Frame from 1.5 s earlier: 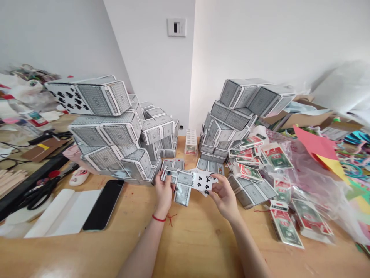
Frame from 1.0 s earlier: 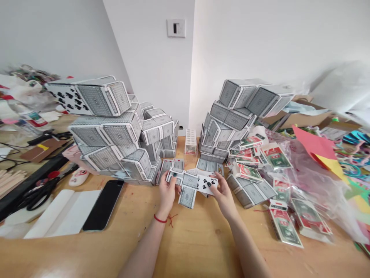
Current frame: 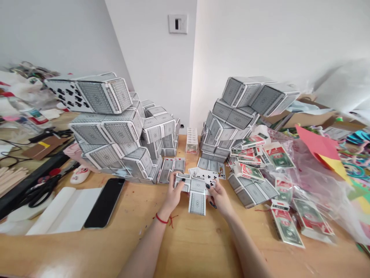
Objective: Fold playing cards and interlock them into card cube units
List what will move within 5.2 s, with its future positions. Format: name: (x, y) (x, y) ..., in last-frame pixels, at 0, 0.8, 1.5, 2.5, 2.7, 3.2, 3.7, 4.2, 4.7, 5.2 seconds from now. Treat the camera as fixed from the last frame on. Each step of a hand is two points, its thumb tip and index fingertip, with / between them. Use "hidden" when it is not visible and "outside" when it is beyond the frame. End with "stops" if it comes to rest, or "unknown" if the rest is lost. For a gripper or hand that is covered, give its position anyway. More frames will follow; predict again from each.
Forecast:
folded grey-backed card assembly: (196, 191) (195, 192) (191, 192) (188, 190) (188, 191) (188, 193) (191, 193) stops
left hand: (182, 181)/(181, 176) (187, 189)/(185, 179) (183, 188)/(181, 178) (180, 186)/(178, 177) (180, 186)/(178, 177) (180, 188)/(180, 178) (184, 188)/(182, 179) stops

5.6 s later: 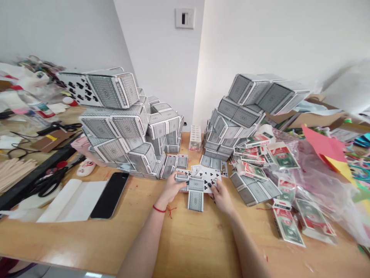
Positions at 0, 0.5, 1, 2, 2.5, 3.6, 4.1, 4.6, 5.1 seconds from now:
folded grey-backed card assembly: (195, 189) (192, 188) (191, 187) (193, 189) (195, 190) (198, 189) (186, 189) (188, 189) (190, 188)
black clubs playing card: (208, 186) (208, 184) (209, 184) (207, 187) (207, 187) (211, 186) (226, 178) (222, 180) (224, 187)
left hand: (188, 184)/(184, 175) (186, 183)/(181, 175) (185, 183)/(181, 175) (187, 184)/(183, 176) (188, 185)/(183, 177) (188, 183)/(186, 174) (182, 179)/(179, 171) unknown
right hand: (209, 184)/(211, 188) (212, 183)/(212, 185) (213, 183)/(212, 183) (210, 186)/(208, 183) (207, 186)/(206, 186) (213, 185)/(217, 192) (229, 179)/(228, 185) (223, 182)/(223, 188) (223, 189)/(220, 195)

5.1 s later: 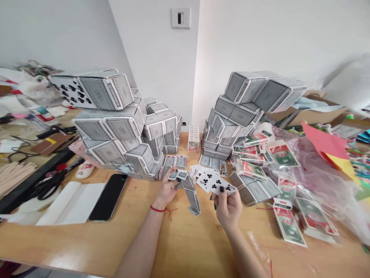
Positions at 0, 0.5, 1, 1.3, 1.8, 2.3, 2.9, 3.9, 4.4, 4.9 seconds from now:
black clubs playing card: (223, 187) (213, 190) (209, 184) (209, 184) (207, 186) (208, 186) (207, 187) hidden hidden (216, 179)
left hand: (180, 180)/(176, 172) (181, 181)/(179, 171) (181, 180)/(176, 172) (184, 182)/(180, 173) (186, 184)/(183, 175) (187, 184)/(184, 176) (189, 185)/(183, 176) (188, 185)/(184, 177) (187, 184)/(183, 176) (182, 179)/(176, 172)
right hand: (222, 190)/(219, 196) (214, 196)/(211, 194) (214, 188)/(212, 188) (213, 186)/(211, 184) (210, 187)/(211, 192) (209, 185)/(208, 189) (207, 185)/(208, 189) unknown

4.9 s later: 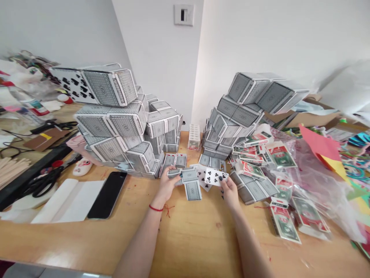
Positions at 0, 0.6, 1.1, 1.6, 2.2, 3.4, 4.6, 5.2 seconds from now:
folded grey-backed card assembly: (190, 180) (187, 176) hidden hidden (191, 178) (196, 176) (200, 184) (199, 188)
black clubs playing card: (216, 178) (207, 182) (206, 187) (203, 187) (205, 187) hidden hidden (206, 194)
right hand: (218, 179)/(217, 181) (212, 184)/(213, 187) (211, 186)/(215, 192) (203, 187)/(204, 191) (205, 186)/(210, 192) (204, 186)/(206, 173) (207, 179)/(199, 179) (205, 179)/(200, 179)

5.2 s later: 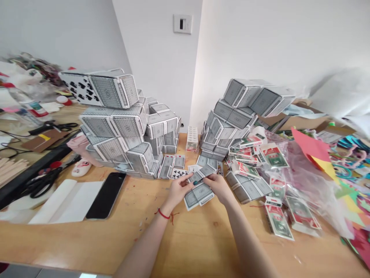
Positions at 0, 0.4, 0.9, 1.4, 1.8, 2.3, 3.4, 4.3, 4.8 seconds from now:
folded grey-backed card assembly: (197, 188) (196, 185) (194, 184) (195, 186) (194, 186) (200, 185) (176, 170) stops
left hand: (194, 184)/(193, 175) (192, 181)/(191, 174) (192, 181)/(192, 174) (192, 180)/(193, 176) (192, 180)/(194, 177) (193, 184)/(193, 176) (181, 181)/(179, 176) (182, 177)/(184, 178) (181, 178)/(184, 178)
right hand: (202, 179)/(198, 179) (202, 177)/(199, 183) (204, 175)/(202, 182) (205, 177)/(202, 181) (204, 176)/(202, 179) (201, 177)/(199, 181) (187, 177)/(184, 172) (186, 178)/(181, 175) (185, 179)/(180, 175)

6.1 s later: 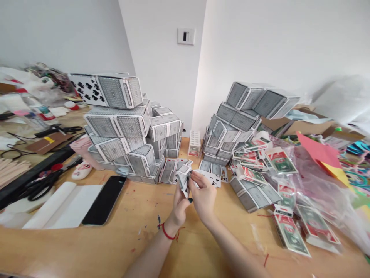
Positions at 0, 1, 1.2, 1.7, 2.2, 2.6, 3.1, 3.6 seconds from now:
right hand: (191, 180)/(191, 174) (196, 176)/(200, 165) (195, 176)/(197, 169) (194, 182)/(192, 176) (198, 182)/(195, 178) (195, 183)/(193, 177) (198, 179)/(190, 177) (196, 178)/(190, 185)

